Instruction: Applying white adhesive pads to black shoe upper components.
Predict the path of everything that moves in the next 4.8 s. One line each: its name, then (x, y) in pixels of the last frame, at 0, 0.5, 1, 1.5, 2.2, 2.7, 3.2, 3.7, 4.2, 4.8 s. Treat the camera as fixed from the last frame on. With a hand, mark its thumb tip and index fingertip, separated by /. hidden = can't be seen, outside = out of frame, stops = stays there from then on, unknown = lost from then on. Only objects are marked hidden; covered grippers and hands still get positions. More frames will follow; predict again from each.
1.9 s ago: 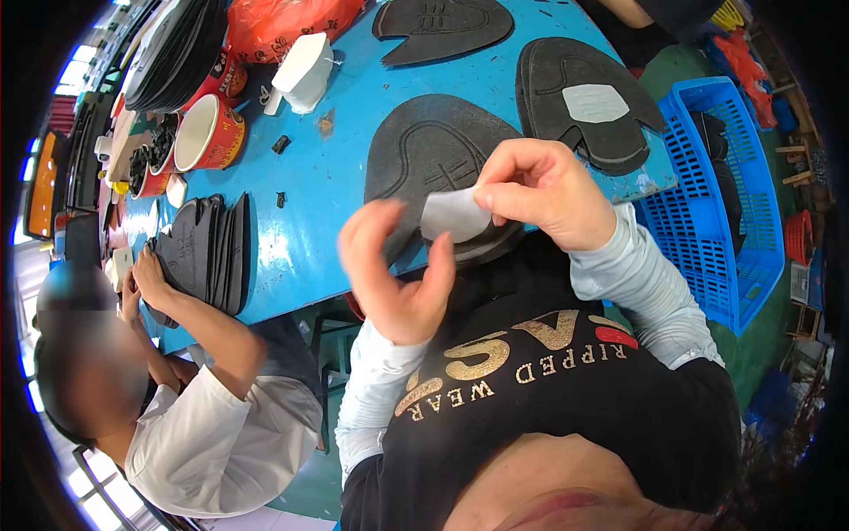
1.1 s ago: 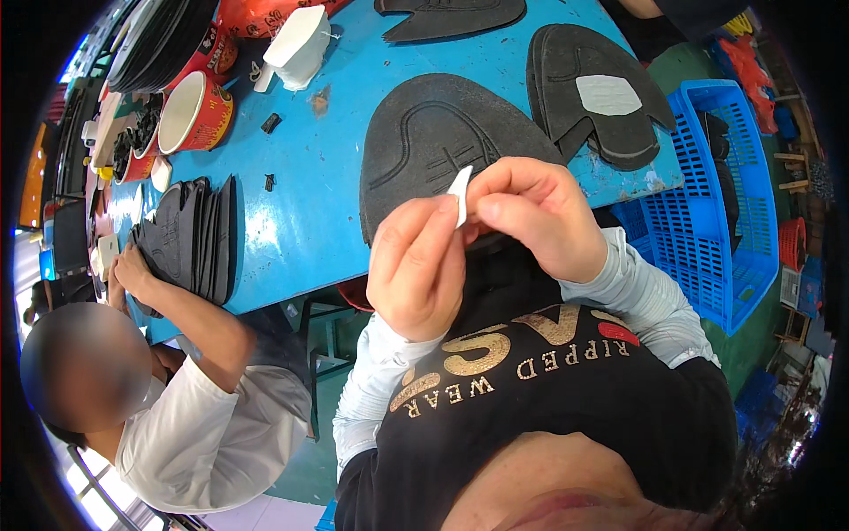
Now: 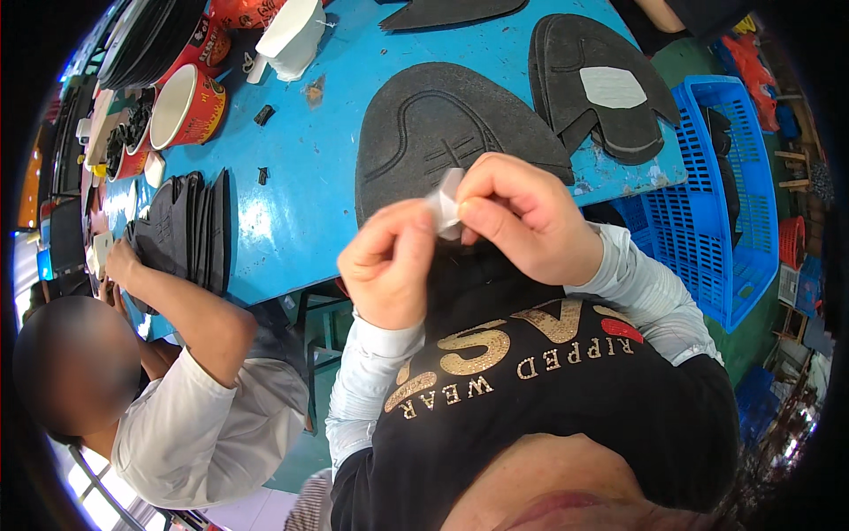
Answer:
white adhesive pad: (448, 202) (464, 190) (422, 186) (463, 226) (452, 157) (445, 163) (456, 159) (618, 68) (612, 73) (601, 82)
white adhesive pad: (436, 211) (385, 199) hidden hidden (398, 200) (392, 227) (386, 259) (380, 296) (434, 234) (424, 240)
black shoe upper: (451, 143) (451, 143) (451, 143) (451, 143) (451, 143) (451, 143) (449, 151) (606, 62) (592, 82) (592, 82)
left hand: (408, 216)/(412, 201) (328, 220)/(336, 203) (424, 219)/(443, 195) (429, 240)/(428, 238) (408, 182)/(393, 164) (428, 235)/(404, 174) (427, 210)/(409, 162) (343, 327)/(368, 234) (413, 216)/(383, 166) (424, 236)/(393, 199)
right hand: (474, 209)/(476, 210) (485, 172)/(483, 171) (462, 185)/(450, 182) (493, 224)/(505, 178) (489, 151)/(504, 100) (485, 230)/(479, 133) (491, 129)/(511, 83) (664, 45)/(659, 31) (575, 122)/(573, 81) (460, 212)/(455, 180)

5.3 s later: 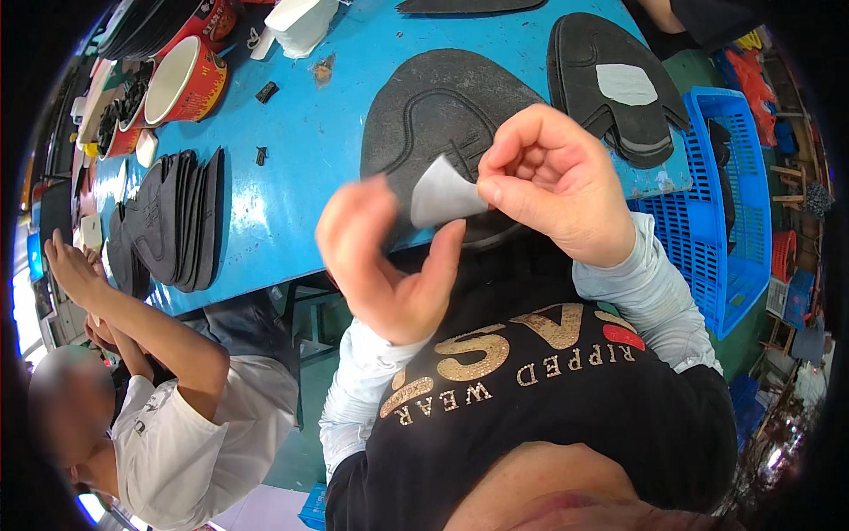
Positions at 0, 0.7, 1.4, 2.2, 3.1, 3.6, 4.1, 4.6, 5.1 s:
white adhesive pad: (446, 194) (453, 201) (444, 201) (459, 160) (457, 162) (455, 165) (628, 82) (631, 86) (634, 90)
black shoe upper: (451, 133) (451, 133) (451, 133) (451, 133) (451, 133) (453, 152) (614, 76) (621, 86) (621, 86)
left hand: (456, 223)/(399, 190) (478, 229)/(453, 180) (406, 208)/(417, 198) (320, 241)/(290, 201) (448, 226)/(429, 166) (437, 243)/(420, 193) (304, 294)/(317, 298) (349, 251)/(338, 249) (366, 260)/(352, 249)
right hand: (487, 193)/(492, 161) (480, 195)/(480, 174) (497, 194)/(504, 164) (486, 135)/(498, 131) (485, 223)/(479, 123) (501, 142)/(525, 95) (672, 63)/(669, 52) (573, 39)/(559, 9) (334, 6)/outside

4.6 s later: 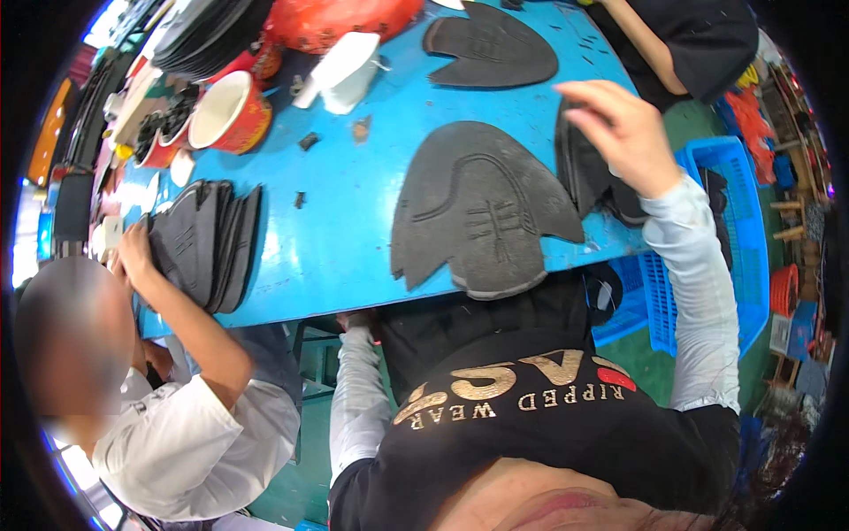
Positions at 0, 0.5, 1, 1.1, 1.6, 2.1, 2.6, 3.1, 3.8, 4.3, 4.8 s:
white adhesive pad: hidden (348, 58) (396, 221) (421, 252) (489, 244) (468, 255) (505, 212) (484, 258) (486, 218) (513, 271) (506, 280)
white adhesive pad: hidden hidden hidden hidden hidden (457, 264) (420, 291) (456, 320) (440, 249) (434, 289) (436, 296)
left hand: (362, 297)/(351, 295) (377, 307)/(364, 295) (409, 354)/(359, 299) (425, 294)/(377, 233) (466, 274)/(438, 247) (450, 270)/(447, 252) (396, 281)/(407, 238) (451, 271)/(469, 260) (449, 229)/(443, 242) (456, 292)/(462, 274) (452, 244)/(465, 212)
right hand: (576, 113)/(565, 86) (372, 67)/(371, 60) (431, 215)/(413, 210) (451, 253)/(435, 242) (509, 243)/(513, 241) (486, 260)/(473, 262) (512, 232)/(513, 231) (514, 258)/(529, 214) (517, 214)/(531, 198) (534, 278)/(549, 224) (530, 277)/(530, 263)

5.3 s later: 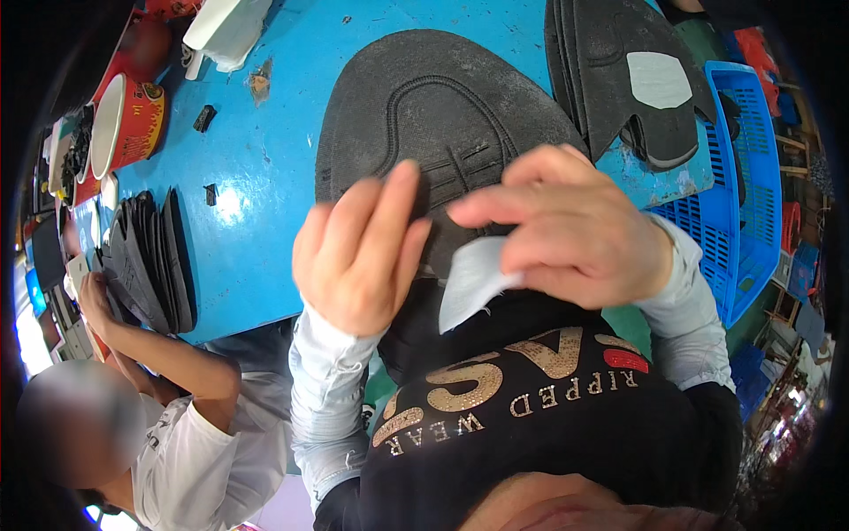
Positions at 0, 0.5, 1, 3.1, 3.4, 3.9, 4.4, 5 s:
white adhesive pad: (474, 279) (477, 248) (512, 252) (479, 256) (448, 176) (472, 149) (454, 172) (454, 174)
white adhesive pad: (396, 307) (399, 320) (418, 200) (382, 317) (368, 214) hidden hidden hidden
left hand: (424, 235)/(403, 179) (426, 275)/(418, 248) (436, 167)/(438, 157) (422, 281)/(408, 235) (393, 193)/(371, 148) (417, 228)/(418, 175) (416, 235)/(421, 186) (422, 238)/(414, 174)
right hand: (508, 263)/(519, 250) (524, 244)/(536, 231) (533, 225)/(507, 155) (517, 245)/(499, 215) (498, 163)/(493, 117) (451, 276)/(459, 185) (468, 256)/(475, 146) (473, 237)/(477, 123)

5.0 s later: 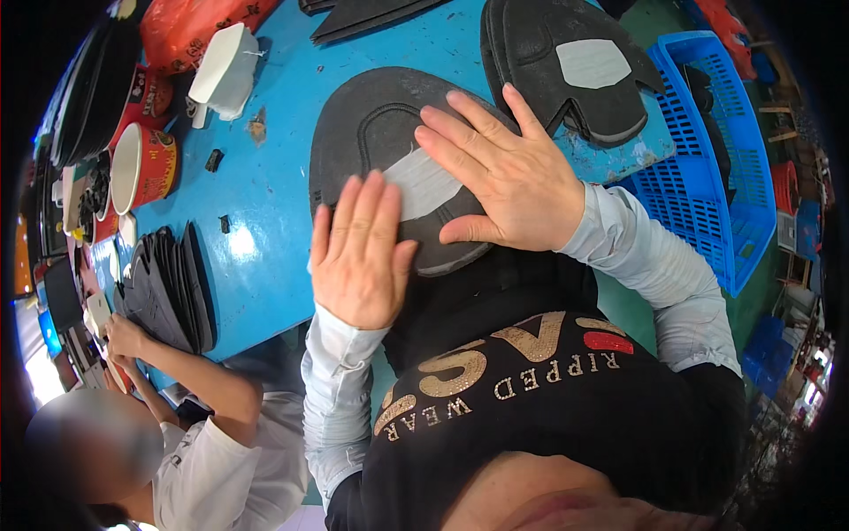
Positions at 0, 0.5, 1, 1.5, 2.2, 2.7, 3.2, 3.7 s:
white adhesive pad: (419, 183) (418, 182) (575, 41) (586, 58) stops
white adhesive pad: hidden (337, 325) (366, 326) (419, 252) (417, 243) (418, 224) (419, 214) (417, 233)
black shoe upper: (405, 166) (410, 170) (568, 40) (570, 58) stops
left hand: (403, 241)/(389, 189) (308, 344)/(322, 292) (345, 349)/(338, 248) (405, 248)/(341, 182) (435, 272)/(395, 243) (440, 258)/(414, 229) (423, 245)/(406, 213) (424, 252)/(414, 221)
right hand: (445, 234)/(433, 138) (475, 141)/(494, 102) (648, 30)/(646, 12) (493, 176)/(481, 137) (428, 243)/(444, 202) (432, 230)/(440, 198) (430, 224)/(444, 186) (429, 229)/(438, 200)

